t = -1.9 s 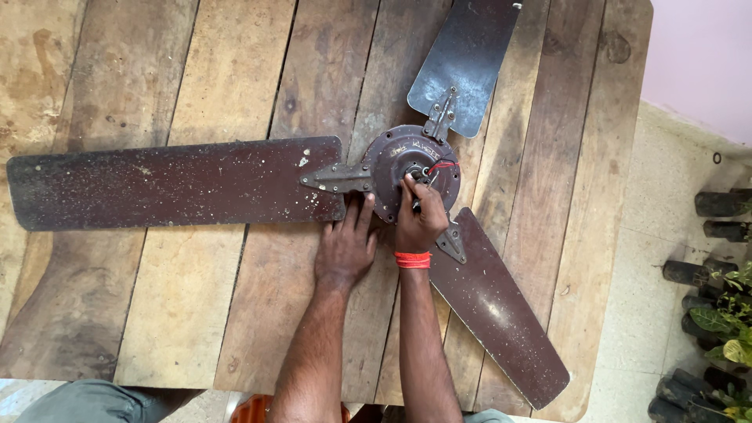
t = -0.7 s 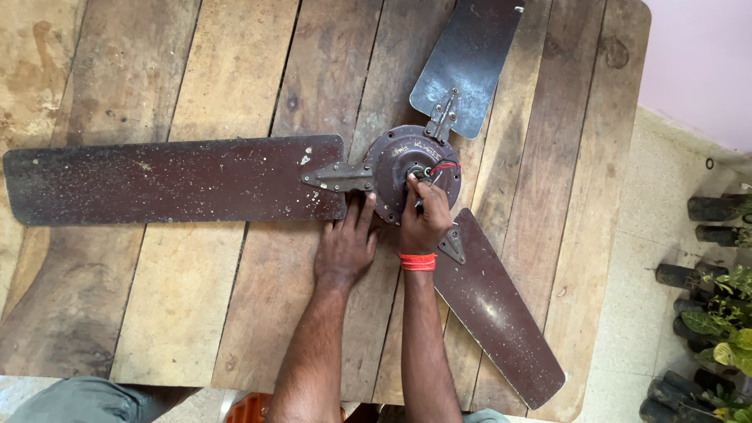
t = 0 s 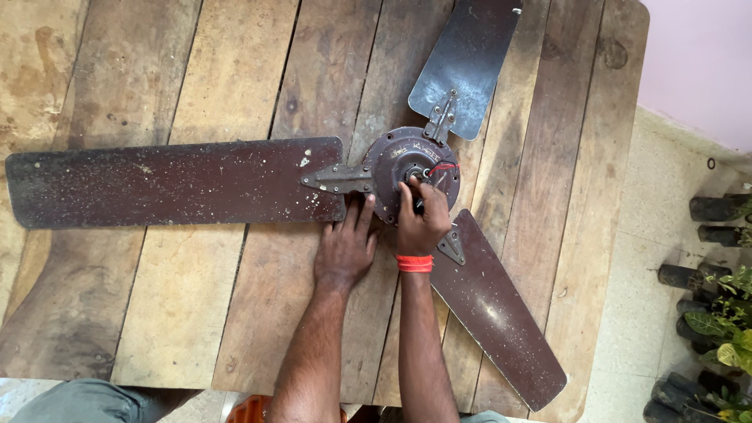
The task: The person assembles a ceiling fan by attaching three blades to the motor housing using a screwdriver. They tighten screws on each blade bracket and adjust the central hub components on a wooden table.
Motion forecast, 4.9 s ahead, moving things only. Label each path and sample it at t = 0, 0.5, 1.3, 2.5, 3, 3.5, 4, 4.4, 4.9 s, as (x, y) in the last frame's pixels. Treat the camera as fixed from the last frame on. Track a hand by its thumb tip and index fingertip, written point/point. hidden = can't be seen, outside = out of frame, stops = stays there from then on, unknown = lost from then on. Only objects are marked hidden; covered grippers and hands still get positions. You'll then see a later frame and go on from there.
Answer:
small screwdriver: (419, 200) (471, 193) (448, 176) (445, 178) (446, 179) (446, 180) (468, 182) (454, 179) (449, 185)
right hand: (407, 185)/(418, 181) (468, 191)/(479, 177) (447, 180)/(457, 162) (440, 185)/(454, 163) (441, 185)/(454, 166) (440, 184)/(455, 168) (457, 183)/(479, 171) (447, 181)/(464, 166) (437, 178)/(450, 167)

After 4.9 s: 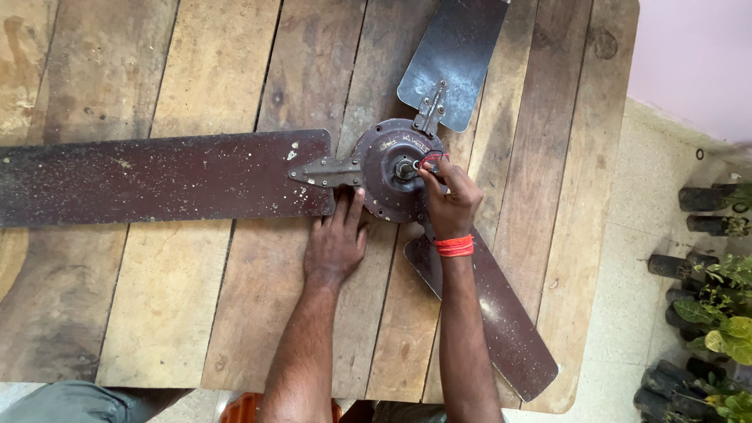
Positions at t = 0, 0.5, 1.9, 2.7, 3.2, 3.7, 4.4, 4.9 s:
left hand: (366, 230)/(356, 186) (367, 230)/(357, 186) (366, 228)/(358, 183) (387, 236)/(374, 202) (416, 177)/(405, 138) (414, 177)/(407, 137) (419, 176)/(409, 144) (423, 181)/(408, 144)
right hand: (423, 169)/(435, 158) (431, 169)/(434, 157) (429, 169)/(442, 159) (433, 171)/(442, 153) (422, 168)/(430, 160) (426, 168)/(436, 151) (424, 170)/(433, 155) (428, 172)/(442, 172)

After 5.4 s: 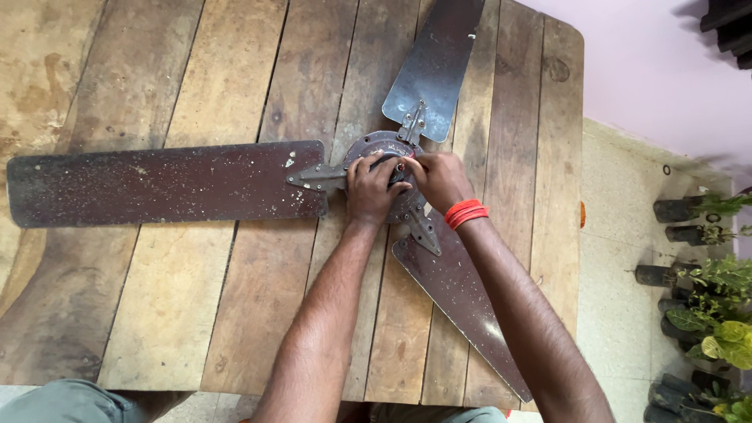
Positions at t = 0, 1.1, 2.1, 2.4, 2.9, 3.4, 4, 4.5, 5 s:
small screwdriver: (410, 165) (411, 179) (422, 194) (407, 176) (402, 175) (401, 175) (397, 176) (427, 197) (419, 180)
left hand: (414, 186)/(397, 157) (411, 184)/(396, 156) (388, 187)/(383, 170) (389, 185)/(385, 176) (385, 183)/(383, 176) (386, 184)/(383, 179) (389, 188)/(384, 178) (379, 184)/(384, 175) (381, 181)/(382, 176)
right hand: (403, 158)/(412, 163) (405, 191)/(425, 189) (412, 187)/(414, 176) (406, 179)/(405, 170) (406, 178)/(408, 172) (404, 175)/(406, 169) (396, 174)/(398, 171) (430, 197)/(438, 189) (429, 174)/(437, 163)

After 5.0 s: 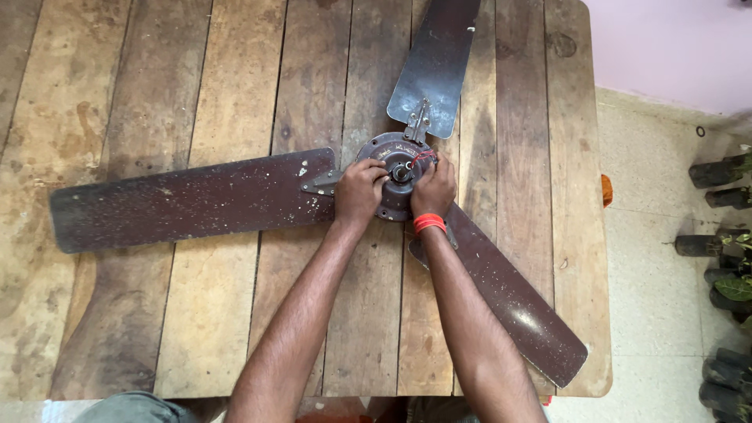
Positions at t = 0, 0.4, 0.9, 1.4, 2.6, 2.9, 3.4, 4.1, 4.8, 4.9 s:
small screwdriver: (423, 172) (415, 171) (415, 172) (413, 175) (412, 178) (413, 177) (414, 172) (440, 176) (415, 176) (415, 177)
left hand: (384, 177)/(384, 172) (383, 171)/(387, 165) (382, 173)/(389, 165) (390, 175)/(392, 168) (396, 194)/(387, 170) (400, 198)/(385, 166) (394, 200)/(384, 168) (398, 184)/(385, 172) (389, 181)/(385, 170) (390, 181)/(386, 172)
right hand: (432, 165)/(439, 153) (430, 160)/(438, 147) (428, 161)/(438, 148) (428, 161)/(437, 147) (430, 159)/(435, 146) (430, 158)/(436, 144) (427, 153)/(432, 140) (429, 166)/(433, 163) (405, 172)/(413, 162) (406, 172)/(414, 162)

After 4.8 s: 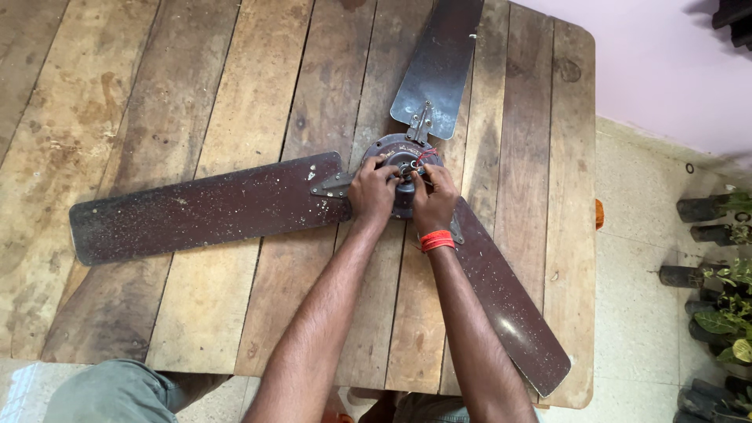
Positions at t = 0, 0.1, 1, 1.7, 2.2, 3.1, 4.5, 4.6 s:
small screwdriver: (424, 177) (425, 178) (421, 175) (415, 170) (409, 165) (406, 170) (422, 172) (422, 172)
left hand: (398, 181)/(395, 170) (399, 181)/(397, 172) (398, 180)/(395, 172) (400, 179)/(395, 171) (400, 180)/(395, 172) (397, 178)/(394, 168) (405, 247)/(384, 203) (403, 247)/(383, 202)
right hand: (416, 172)/(424, 164) (417, 172)/(424, 163) (415, 172)/(419, 160) (410, 171)/(413, 158) (403, 165)/(415, 165) (400, 166)/(418, 176) (415, 173)/(422, 163) (413, 173)/(421, 162)

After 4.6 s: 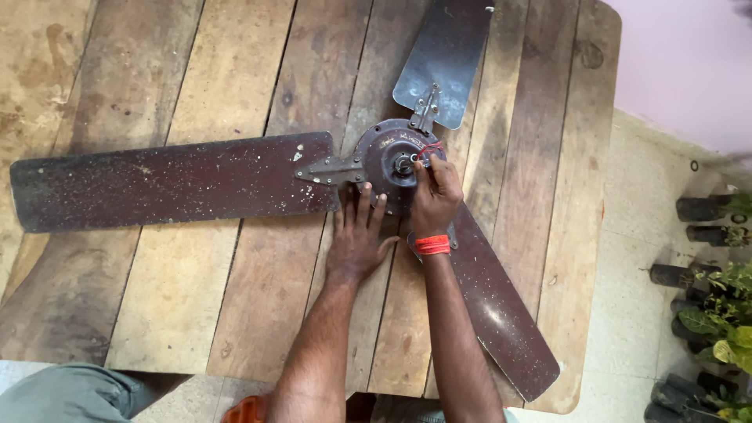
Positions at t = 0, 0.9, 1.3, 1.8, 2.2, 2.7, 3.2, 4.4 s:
small screwdriver: (427, 163) (424, 168) (437, 188) hidden hidden hidden hidden hidden
left hand: (398, 240)/(380, 191) (397, 240)/(381, 193) (397, 241)/(382, 194) (399, 240)/(383, 194) (398, 239)/(382, 193) (385, 226)/(377, 198) (388, 185)/(389, 165) (384, 168)/(388, 163)
right hand: (417, 163)/(427, 151) (419, 171)/(424, 160) (445, 181)/(447, 167) (402, 156)/(422, 155) (409, 140)/(411, 153) (414, 141)/(414, 152) (413, 141)/(414, 150) (351, 239)/(361, 231)

